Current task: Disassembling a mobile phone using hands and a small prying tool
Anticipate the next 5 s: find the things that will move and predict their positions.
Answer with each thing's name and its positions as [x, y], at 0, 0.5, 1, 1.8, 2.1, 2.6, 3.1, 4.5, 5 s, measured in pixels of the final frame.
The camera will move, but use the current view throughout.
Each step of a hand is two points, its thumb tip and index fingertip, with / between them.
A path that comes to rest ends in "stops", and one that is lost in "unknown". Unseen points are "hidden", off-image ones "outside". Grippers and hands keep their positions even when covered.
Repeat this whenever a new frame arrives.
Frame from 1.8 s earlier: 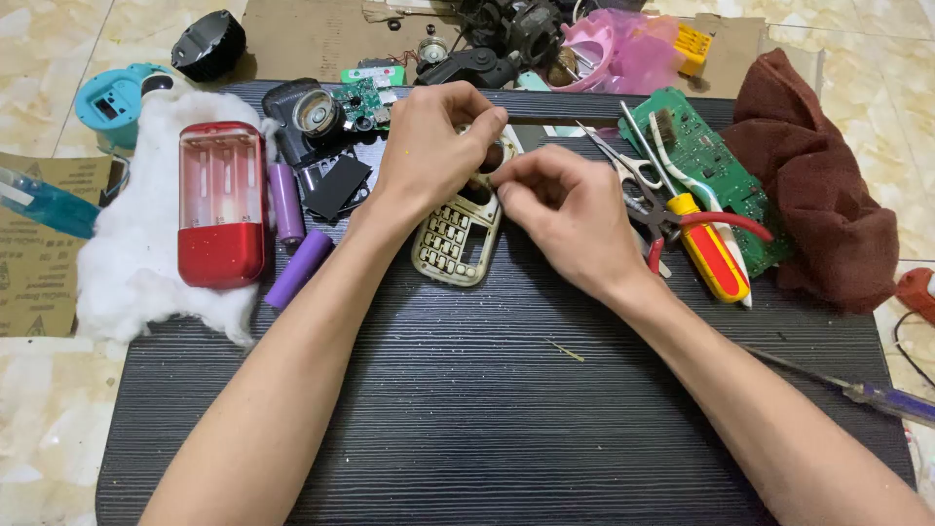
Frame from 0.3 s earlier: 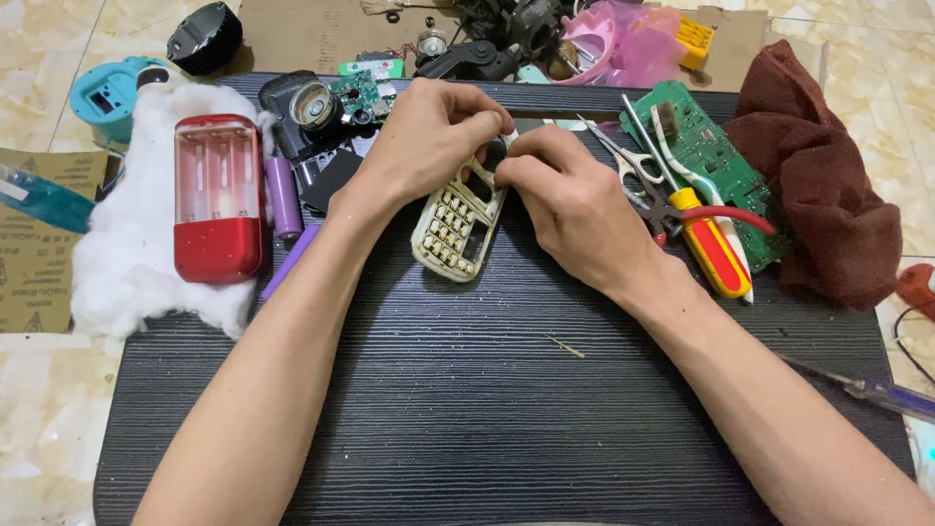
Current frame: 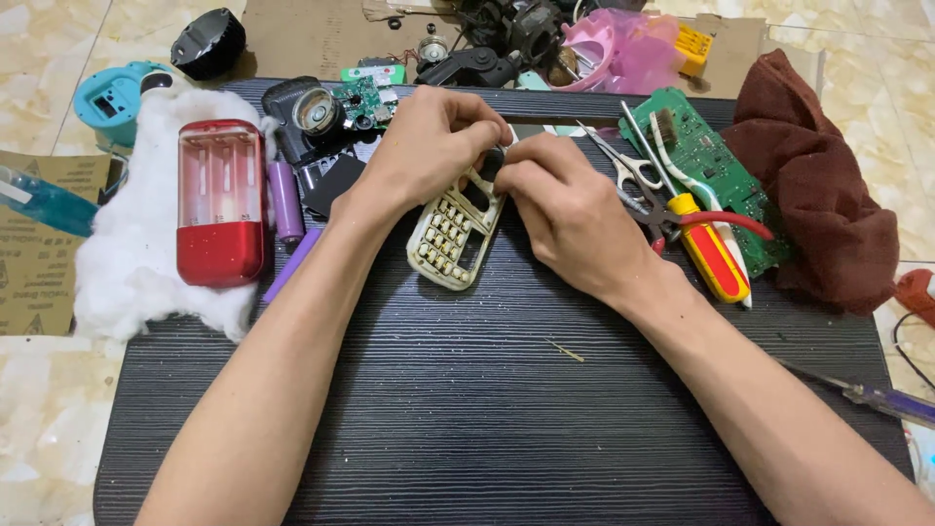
cream phone casing with keypad: [463, 212] [462, 213] [462, 213] [461, 213] [459, 214] [460, 212] [467, 206] [472, 148] [457, 139]
left hand: [492, 132]/[510, 147] [491, 133]/[509, 147] [490, 131]/[507, 148] [491, 134]/[509, 150] [491, 134]/[509, 150] [489, 131]/[509, 149] [491, 122]/[510, 140] [482, 82]/[456, 68] [442, 62]/[415, 67]
right hand: [510, 181]/[502, 183] [502, 194]/[493, 198] [511, 186]/[500, 187] [510, 181]/[498, 188] [507, 194]/[491, 200] [502, 196]/[490, 199] [535, 166]/[524, 162] [520, 185]/[526, 158] [528, 178]/[518, 169]

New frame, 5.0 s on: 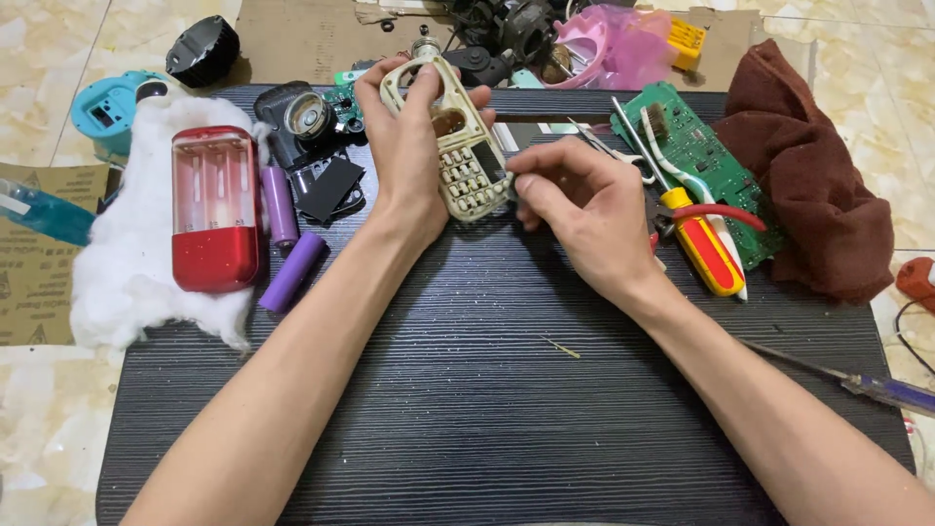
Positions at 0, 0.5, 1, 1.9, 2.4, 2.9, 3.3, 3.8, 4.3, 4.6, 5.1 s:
small metal prying blade: [513, 187] hidden hidden [506, 211] [501, 210] [499, 215] [499, 211] hidden hidden hidden [502, 215]
left hand: [431, 65]/[405, 70] [378, 67]/[418, 52] [382, 78]/[390, 66] [416, 68]/[403, 70] [429, 62]/[416, 65] [434, 57]/[423, 62] [443, 76]/[435, 62] [450, 79]/[444, 66] [448, 80]/[440, 63] [453, 81]/[447, 67] [440, 71]/[432, 58]
right hand: [519, 178]/[509, 169] [507, 185]/[500, 180] [504, 196]/[508, 191] [499, 194]/[502, 191] [493, 190]/[498, 192] [489, 195]/[494, 192] [488, 192]/[491, 189] [491, 201]/[491, 198] [493, 200]/[494, 199] [498, 187]/[498, 188] [497, 197]/[500, 194]

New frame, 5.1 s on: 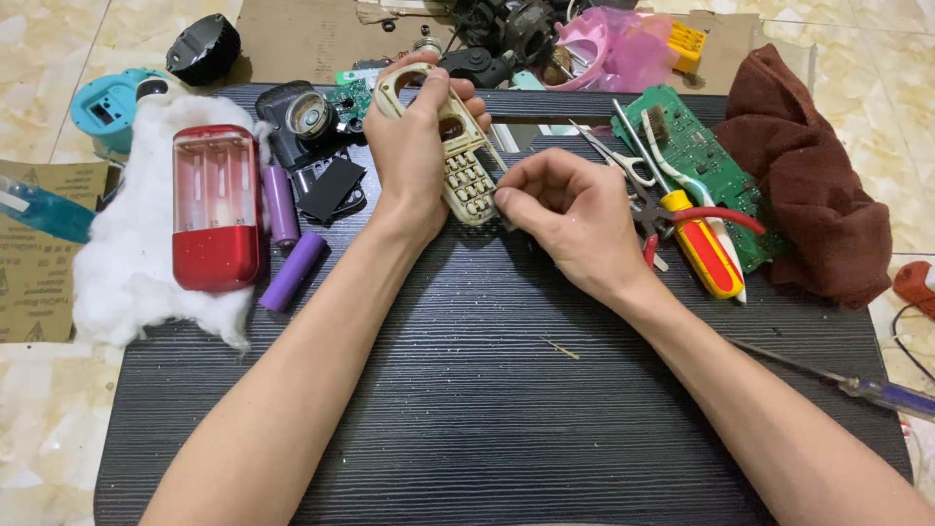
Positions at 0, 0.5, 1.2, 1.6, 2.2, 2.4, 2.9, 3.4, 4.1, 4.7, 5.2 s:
cream phone casing with keypad: [446, 146] [437, 147] [436, 145] [454, 132] [443, 125] stops
left hand: [441, 70]/[433, 57] [406, 83]/[394, 67] [409, 75]/[399, 63] [441, 63]/[461, 62] [419, 81]/[472, 87] [413, 81]/[466, 89] [416, 86]/[468, 96] [411, 86]/[467, 97] [412, 82]/[470, 89] [408, 79]/[467, 87] [417, 84]/[475, 97]
right hand: [498, 197]/[501, 194] [506, 198]/[503, 195] [510, 190]/[510, 194] [525, 171]/[527, 173] [511, 179]/[514, 179] [511, 180]/[511, 185] [505, 179]/[503, 177] [512, 185]/[512, 186] [509, 183]/[507, 180] stops

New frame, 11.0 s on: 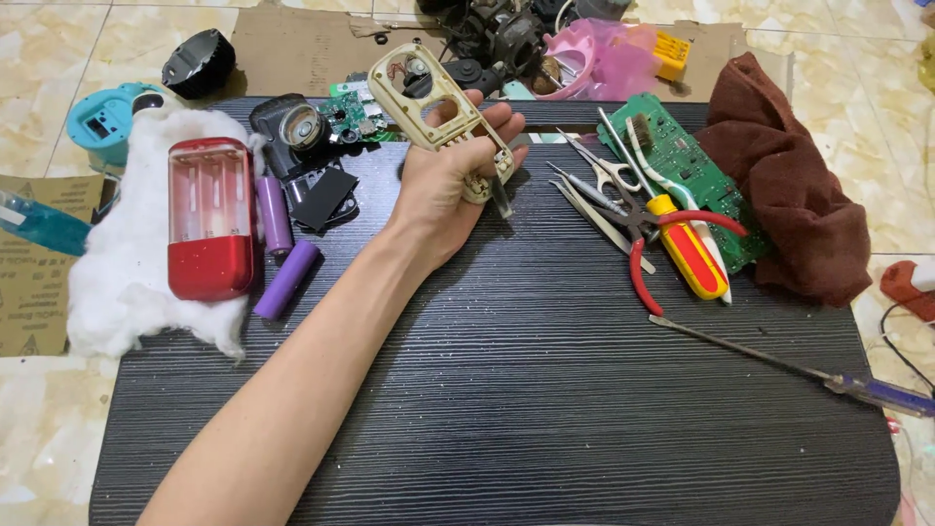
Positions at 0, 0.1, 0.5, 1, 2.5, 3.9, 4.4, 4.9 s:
small metal prying blade: [500, 199] [500, 199] [502, 198] [493, 178] [499, 199] hidden hidden [506, 166]
left hand: [499, 159]/[480, 99] [499, 159]/[480, 98] [501, 159]/[480, 98] [488, 152]/[470, 94] [417, 87]/[486, 114] [412, 85]/[478, 116] [402, 87]/[477, 118] [381, 87]/[472, 106]

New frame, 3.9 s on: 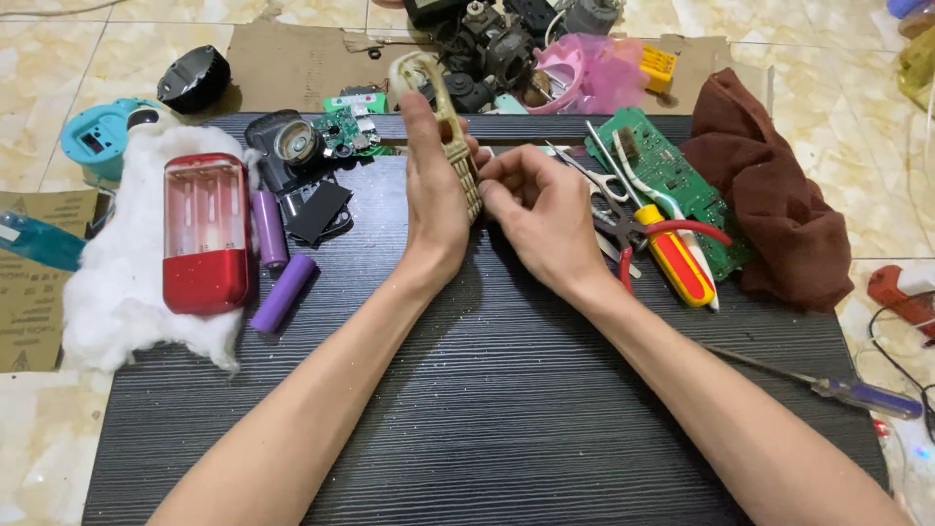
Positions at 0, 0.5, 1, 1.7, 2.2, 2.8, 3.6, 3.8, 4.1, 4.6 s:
small metal prying blade: hidden hidden [493, 177] [484, 203] [489, 195] hidden hidden hidden hidden hidden
left hand: [398, 101]/[465, 129] [389, 103]/[463, 131] [368, 103]/[459, 120] [387, 103]/[465, 103] [403, 107]/[465, 108] [394, 88]/[476, 107] [404, 82]/[483, 119] [400, 82]/[482, 119] [407, 82]/[485, 123] [399, 81]/[484, 122]
right hand: [486, 187]/[480, 182] [484, 188]/[479, 185] [503, 165]/[503, 164] [492, 192]/[485, 185] [491, 173]/[492, 173] [497, 190]/[486, 186] [486, 206]/[474, 207] stops

